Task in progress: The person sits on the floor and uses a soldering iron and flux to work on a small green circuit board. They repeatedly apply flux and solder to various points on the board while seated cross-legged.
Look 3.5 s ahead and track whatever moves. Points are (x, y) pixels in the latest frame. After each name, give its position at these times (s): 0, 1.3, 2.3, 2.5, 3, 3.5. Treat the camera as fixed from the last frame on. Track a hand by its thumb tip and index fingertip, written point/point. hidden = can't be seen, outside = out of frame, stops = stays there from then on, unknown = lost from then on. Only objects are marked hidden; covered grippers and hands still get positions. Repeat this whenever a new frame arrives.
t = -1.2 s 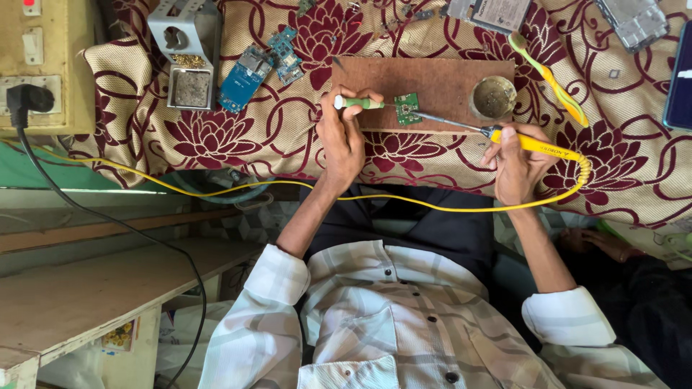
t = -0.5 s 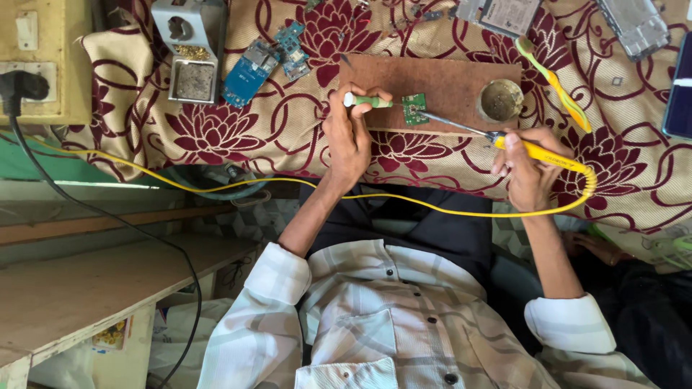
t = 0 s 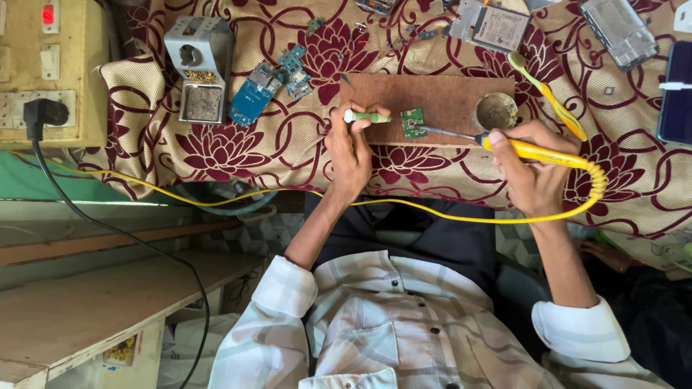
yellow soldering iron: (502, 144) (494, 144) (486, 142) (490, 133) (602, 157) (600, 170)
right hand: (497, 135)/(502, 143) (478, 129)/(496, 148) (467, 116)/(490, 145) (475, 112)/(498, 141) (584, 170)/(610, 163) (636, 186)/(599, 187)

